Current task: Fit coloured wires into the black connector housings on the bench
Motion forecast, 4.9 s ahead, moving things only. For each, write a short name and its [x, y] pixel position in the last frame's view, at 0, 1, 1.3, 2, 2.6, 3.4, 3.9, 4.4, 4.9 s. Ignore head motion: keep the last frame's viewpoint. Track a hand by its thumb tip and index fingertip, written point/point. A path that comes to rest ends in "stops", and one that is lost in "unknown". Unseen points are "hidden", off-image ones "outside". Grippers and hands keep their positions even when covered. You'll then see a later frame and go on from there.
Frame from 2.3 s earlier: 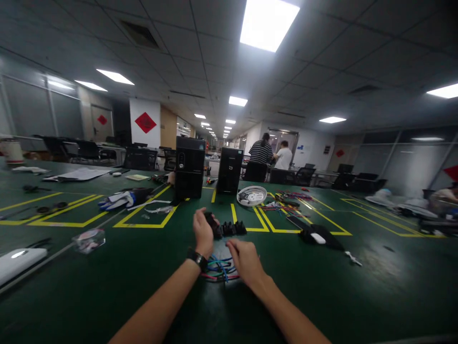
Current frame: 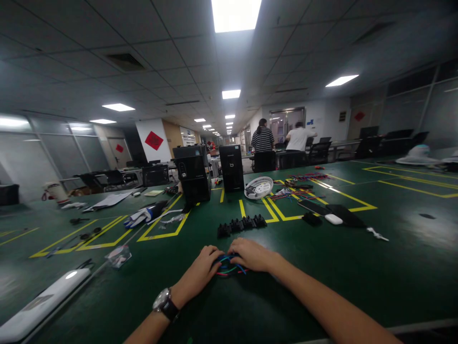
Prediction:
bundle of coloured wires: [229, 265] [288, 270] [357, 258] [371, 260] stops
black connector housing: [311, 219] [311, 219] [311, 219] [285, 223] [240, 251] [235, 250] [232, 247] stops
green and yellow wire: hidden hidden hidden hidden hidden [316, 229] [250, 262] stops
left hand: [223, 264]/[228, 256] [260, 277]/[263, 260] [269, 260]/[273, 251] [255, 241]/[255, 233] [237, 233]/[247, 235] [235, 231]/[246, 237] [236, 234]/[243, 233] stops
right hand: [232, 263]/[227, 258] [292, 269]/[283, 271] [368, 263]/[347, 253] [276, 223]/[276, 217] [324, 247]/[318, 246] [318, 211]/[318, 211] [237, 244]/[246, 252] [239, 243]/[248, 252] [240, 242]/[248, 252]

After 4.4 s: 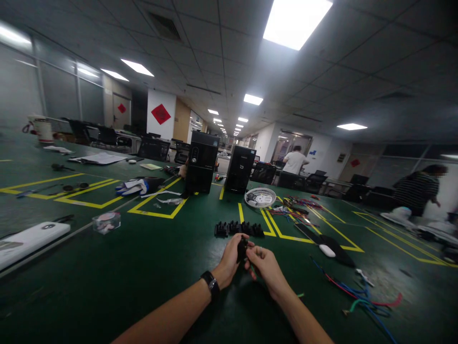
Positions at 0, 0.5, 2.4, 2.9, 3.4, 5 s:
black connector housing: [242, 249] [242, 248] [231, 240] [221, 234] [192, 224] [227, 230]
green and yellow wire: [255, 270] [257, 270] [280, 277] [275, 271] [279, 276] hidden
left hand: [241, 235]/[247, 238] [240, 235]/[247, 237] [228, 230]/[231, 232] [219, 225]/[223, 223] [191, 219]/[195, 215] unknown
right hand: [247, 248]/[250, 259] [249, 247]/[251, 260] [236, 250]/[233, 257] [228, 244]/[228, 248] [225, 252]/[226, 261] [309, 247]/[302, 239]

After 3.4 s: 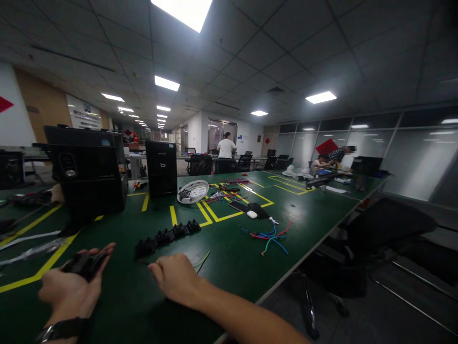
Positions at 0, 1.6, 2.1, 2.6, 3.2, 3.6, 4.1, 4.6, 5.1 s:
black connector housing: [84, 266] [147, 245] [150, 241] [140, 250] [138, 244] [141, 236] [150, 235] [152, 236] [157, 237]
green and yellow wire: [201, 264] hidden outside stops
red wire: hidden [285, 228] [286, 230] [271, 217] [227, 200] [172, 265] [217, 259] [219, 259] [223, 257]
right hand: [145, 273]/[153, 280] [235, 219]/[230, 215] [251, 227]/[248, 227] [263, 197]/[259, 199] [225, 184]/[221, 187] [151, 242]/[157, 251] [157, 241]/[163, 249] [158, 241]/[163, 250] [158, 246]/[165, 253]

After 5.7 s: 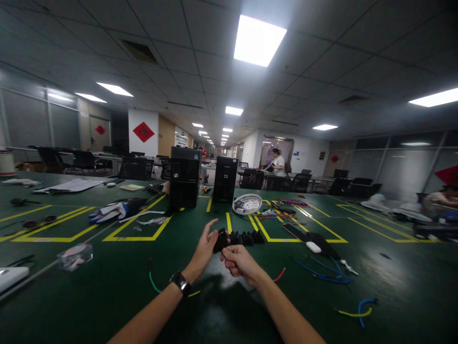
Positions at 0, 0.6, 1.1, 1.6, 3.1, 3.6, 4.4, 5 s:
black connector housing: [220, 241] [203, 238] [190, 235] [200, 242] stops
black connector housing: [222, 240] [222, 240] [222, 240] [222, 240] [231, 238] [229, 240] [231, 237] [226, 250]
red wire: [278, 278] [253, 269] [197, 280] [179, 281] stops
blue wire: hidden hidden hidden [336, 271] hidden hidden hidden [236, 253]
left hand: [219, 231]/[219, 222] [189, 225]/[194, 224] [186, 222]/[189, 223] [198, 220]/[196, 222] [234, 248]/[234, 229] [236, 249]/[231, 231] [236, 245]/[234, 228] [229, 231]/[228, 231]
right hand: [221, 248]/[221, 260] [216, 255]/[215, 267] [222, 256]/[215, 248] [295, 261]/[293, 261] [234, 246]/[241, 254] [234, 246]/[240, 254] [236, 246]/[241, 255] [231, 257]/[238, 264]

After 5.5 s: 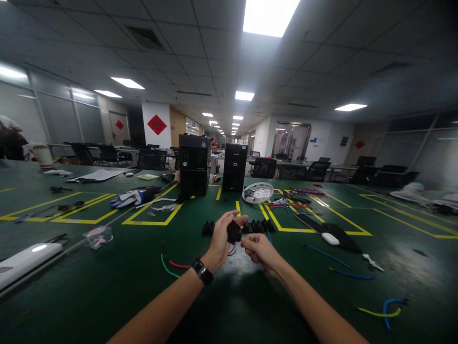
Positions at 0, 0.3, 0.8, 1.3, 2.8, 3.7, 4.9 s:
black connector housing: [234, 232] [236, 232] [228, 231] [226, 229] [219, 226] stops
black connector housing: [244, 227] [244, 227] [244, 227] [244, 227] [244, 226] [227, 226] [228, 230]
black connector housing: [268, 226] [268, 226] [268, 226] [268, 226] [271, 224] [283, 223] [282, 223]
blue wire: [255, 240] [263, 240] [232, 244] [235, 239] [182, 262] stops
blue wire: [330, 256] [330, 256] [330, 256] [330, 256] [330, 256] [330, 256] [233, 236]
left hand: [235, 215]/[240, 214] [236, 218]/[240, 214] [226, 214]/[232, 221] [221, 214]/[221, 207] [207, 208]/[210, 206] [226, 215]/[233, 217] [229, 219]/[234, 216]
right hand: [241, 238]/[246, 247] [239, 237]/[243, 248] [231, 247]/[234, 256] [237, 240]/[236, 252] [243, 225]/[245, 214] [288, 234]/[280, 227] [236, 233]/[241, 239]

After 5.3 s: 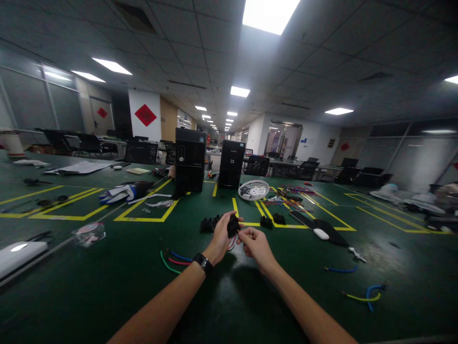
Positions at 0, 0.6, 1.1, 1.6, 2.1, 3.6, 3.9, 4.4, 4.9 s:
black connector housing: [266, 223] [266, 223] [266, 223] [266, 223] [266, 223] [264, 221] [256, 220] [241, 237] [234, 228]
blue wire: [240, 232] [239, 233] [242, 233] [241, 236] [235, 233] [200, 252] stops
blue wire: [342, 270] [342, 270] [342, 270] [342, 270] [342, 270] [342, 270] [342, 270] [381, 289] [258, 228]
right hand: [239, 231]/[242, 237] [239, 232]/[242, 237] [238, 234]/[242, 238] [238, 237]/[239, 241] [237, 237]/[233, 247] [264, 224]/[259, 214] [249, 225]/[251, 214] [329, 265]/[315, 255] [261, 231]/[260, 235]

